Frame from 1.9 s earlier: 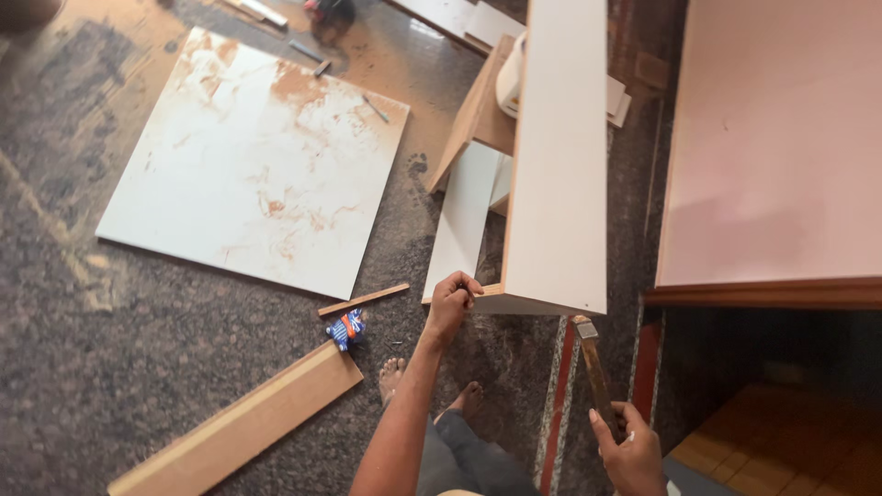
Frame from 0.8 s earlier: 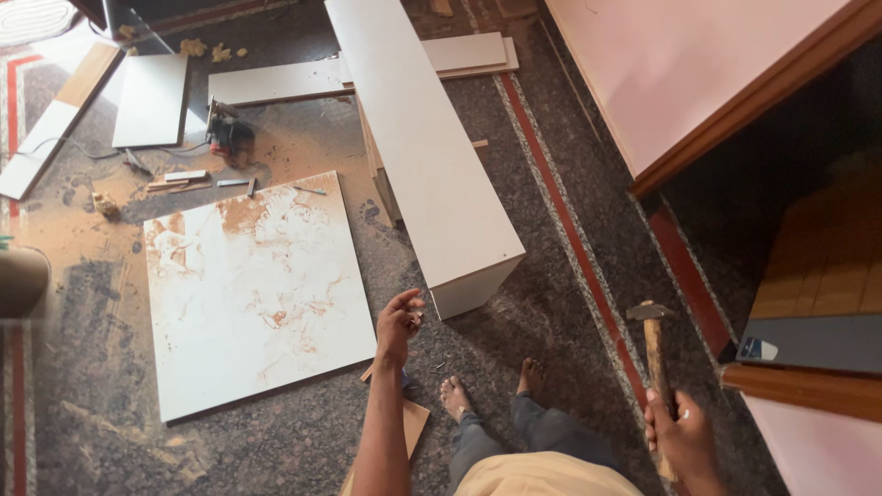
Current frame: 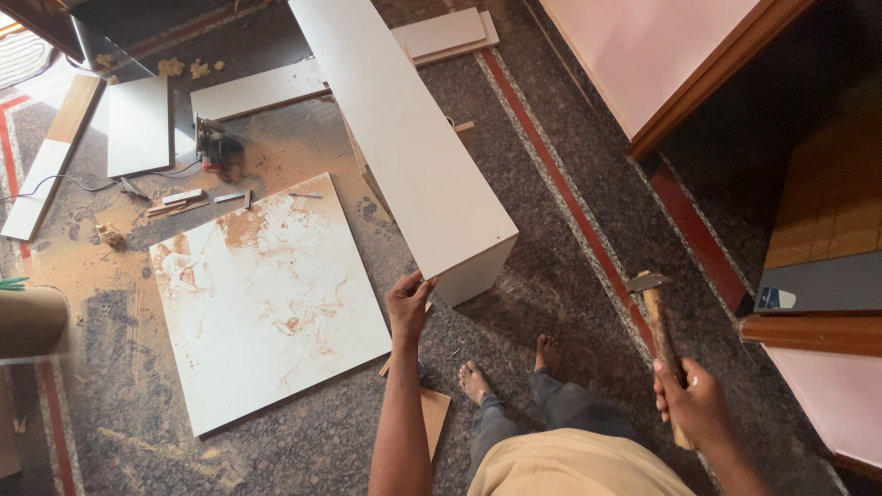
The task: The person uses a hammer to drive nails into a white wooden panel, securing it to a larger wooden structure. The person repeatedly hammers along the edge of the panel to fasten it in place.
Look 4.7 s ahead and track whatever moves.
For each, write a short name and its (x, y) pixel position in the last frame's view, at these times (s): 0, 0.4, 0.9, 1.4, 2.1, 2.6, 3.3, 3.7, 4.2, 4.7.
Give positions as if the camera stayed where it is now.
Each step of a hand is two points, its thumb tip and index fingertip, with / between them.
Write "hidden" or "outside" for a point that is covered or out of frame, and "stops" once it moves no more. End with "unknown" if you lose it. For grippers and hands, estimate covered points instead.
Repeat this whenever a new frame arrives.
wooden-handled hammer: (663, 344) (659, 344) (656, 344) (658, 343) (653, 344) (642, 344) (633, 348) (611, 345) (581, 305) (550, 310)
left hand: (434, 280)/(426, 266) (432, 280)/(425, 266) (428, 279)/(424, 265) (428, 280)/(423, 265) (397, 301)/(390, 288) (393, 309)/(394, 305) (425, 271)/(427, 259) (458, 248)/(458, 244) (438, 254)/(436, 248) (445, 260)/(442, 254)
right hand: (655, 365)/(658, 383) (652, 363)/(654, 381) (651, 363)/(655, 383) (652, 363)/(656, 383) (647, 362)/(653, 382) (638, 364)/(642, 381) (630, 368)/(632, 384) (606, 376)/(604, 368) (580, 353)/(589, 291) (551, 353)/(561, 293)

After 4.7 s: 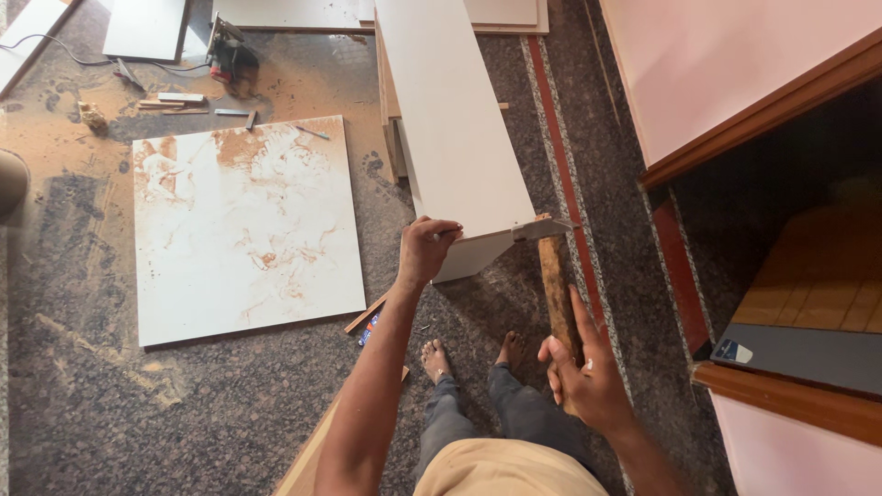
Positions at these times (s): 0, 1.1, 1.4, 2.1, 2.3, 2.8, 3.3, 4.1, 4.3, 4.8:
wooden-handled hammer: (558, 303) (502, 263) (494, 262) (497, 257) (495, 260) (549, 290) (576, 306) (604, 317) (612, 320) (616, 324)
left hand: (458, 232)/(457, 224) (461, 232)/(461, 229) (462, 233)/(464, 230) (461, 236)/(463, 232) (461, 236)/(463, 232) (427, 243)/(416, 216) (442, 245)/(443, 234) stops
right hand: (550, 344)/(573, 289) (508, 304)/(515, 253) (504, 305)/(507, 257) (507, 302)/(507, 253) (504, 310)/(504, 263) (546, 327)/(562, 279) (567, 343)/(590, 297) (593, 348)/(619, 304) (601, 351)/(628, 308) (603, 354)/(632, 311)

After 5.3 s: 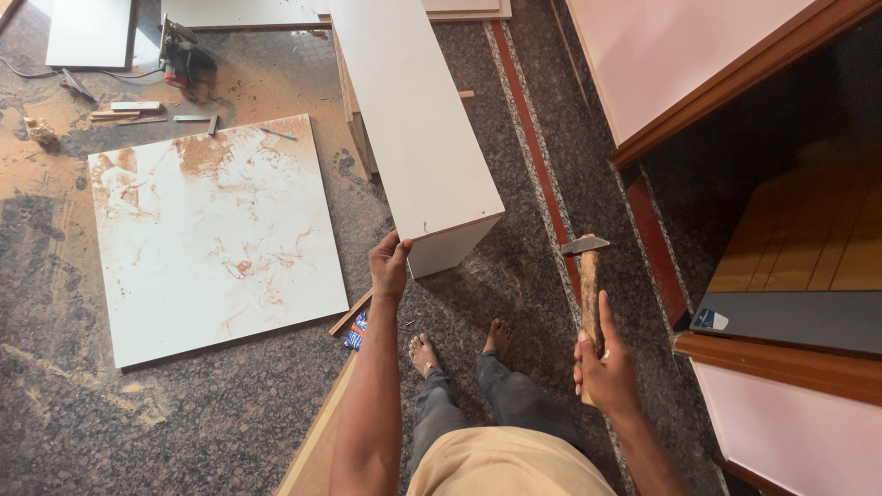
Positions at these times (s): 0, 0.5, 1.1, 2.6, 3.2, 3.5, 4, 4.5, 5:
wooden-handled hammer: (590, 307) (587, 306) (551, 298) (526, 292) (501, 269) (473, 254) (467, 255) (464, 257) (480, 273)
right hand: (579, 337)/(606, 293) (577, 336)/(600, 293) (546, 335)/(565, 287) (525, 330)/(538, 279) (502, 306)/(513, 253) (482, 296)/(484, 245) (480, 299)/(476, 248) (478, 297)/(471, 245) (493, 304)/(486, 253)

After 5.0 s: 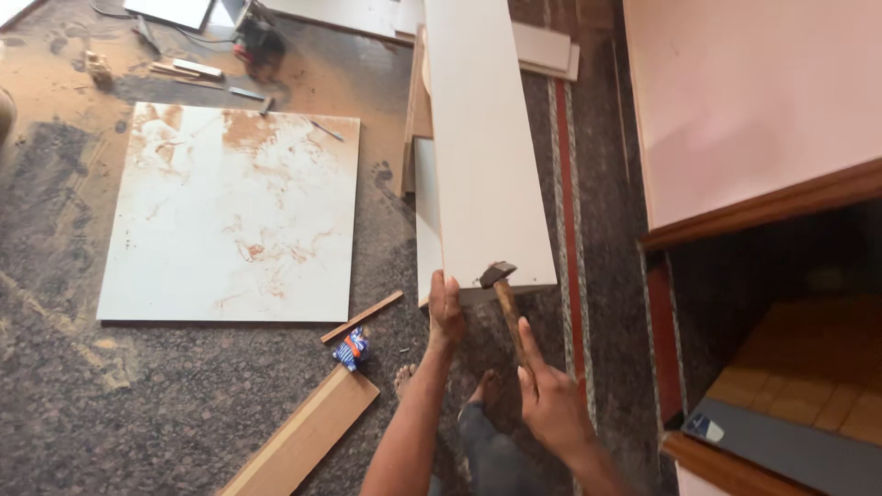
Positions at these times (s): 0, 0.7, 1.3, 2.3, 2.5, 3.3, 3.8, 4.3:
wooden-handled hammer: (515, 327) (595, 349) (547, 334) (585, 328) (588, 325) (530, 301) (565, 297) (595, 316)
left hand: (447, 269)/(454, 270) (450, 270)/(456, 269) (464, 280)/(455, 263) (480, 277)/(434, 235) (468, 272)/(434, 231) (442, 248)/(454, 252) stops
right hand: (520, 361)/(526, 309) (539, 367)/(564, 325) (543, 373)/(563, 322) (569, 365)/(602, 324) (572, 361)/(605, 317) (523, 349)/(546, 304) (548, 350)/(587, 306) (566, 357)/(598, 321)

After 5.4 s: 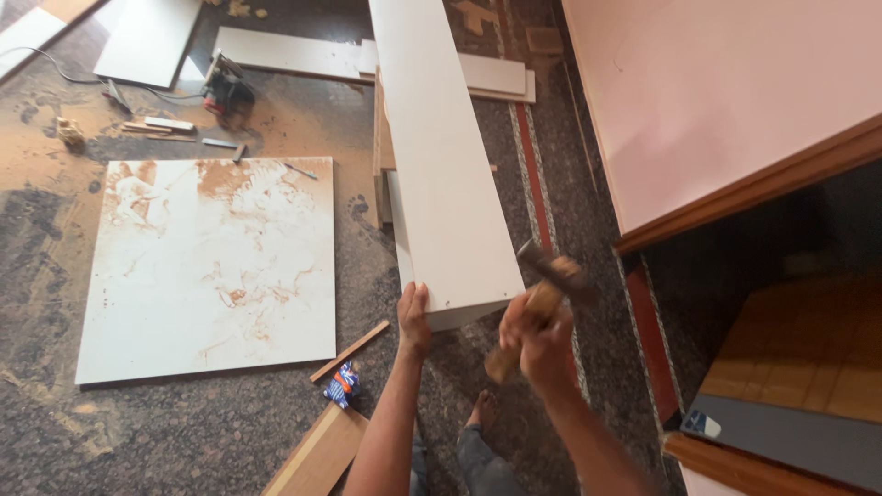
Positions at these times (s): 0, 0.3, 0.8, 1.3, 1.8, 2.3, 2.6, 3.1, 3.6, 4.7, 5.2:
wooden-handled hammer: (535, 314) (515, 255) (554, 276) (513, 353) (521, 348) (474, 342) (551, 367) (581, 366) (601, 397) (484, 342) (529, 340)
left hand: (420, 285)/(432, 287) (428, 284)/(437, 288) (421, 285)/(432, 290) (422, 283)/(433, 287) (419, 285)/(430, 290) (420, 284)/(431, 287) (421, 285)/(431, 293) (421, 287)/(433, 291) (421, 286)/(432, 292) (425, 283)/(435, 289) (444, 321)/(434, 300)
right hand: (512, 304)/(516, 320) (488, 236)/(502, 231) (522, 259)/(521, 285) (505, 364)/(513, 326) (504, 385)/(538, 333) (476, 387)/(484, 338) (526, 399)/(549, 358) (542, 397)/(573, 358) (527, 398)/(534, 383) (499, 387)/(499, 351) (523, 376)/(540, 327)

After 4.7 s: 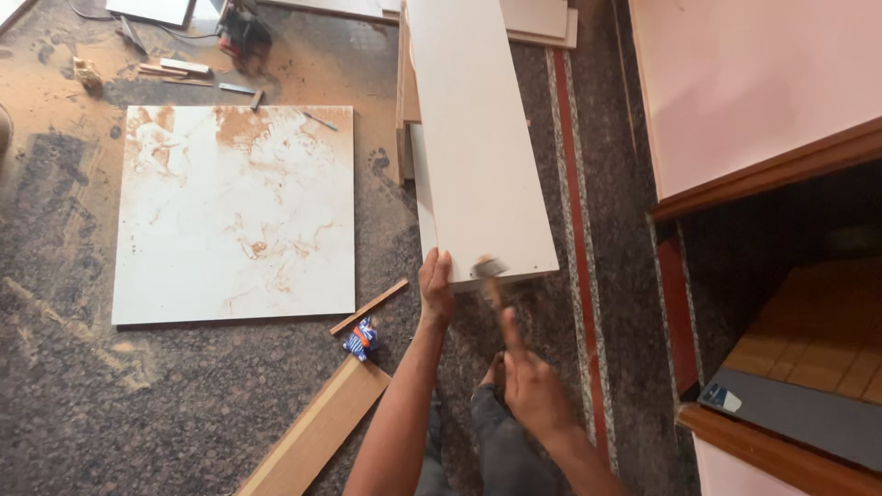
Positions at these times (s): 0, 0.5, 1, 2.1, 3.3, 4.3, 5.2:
wooden-handled hammer: (503, 314) (550, 312) (548, 318) (375, 305) (399, 283) (396, 255) (346, 429)
left hand: (442, 250)/(452, 256) (461, 290)/(451, 267) (442, 284)/(447, 267) (387, 295)/(391, 298) (405, 255)/(396, 270) (406, 206)/(377, 238) (347, 395)/(354, 417)
right hand: (517, 360)/(519, 324) (542, 348)/(563, 299) (541, 352)/(564, 302) (474, 204)/(495, 174) (461, 189)/(484, 151) (454, 188)/(476, 150) (444, 278)/(436, 233)

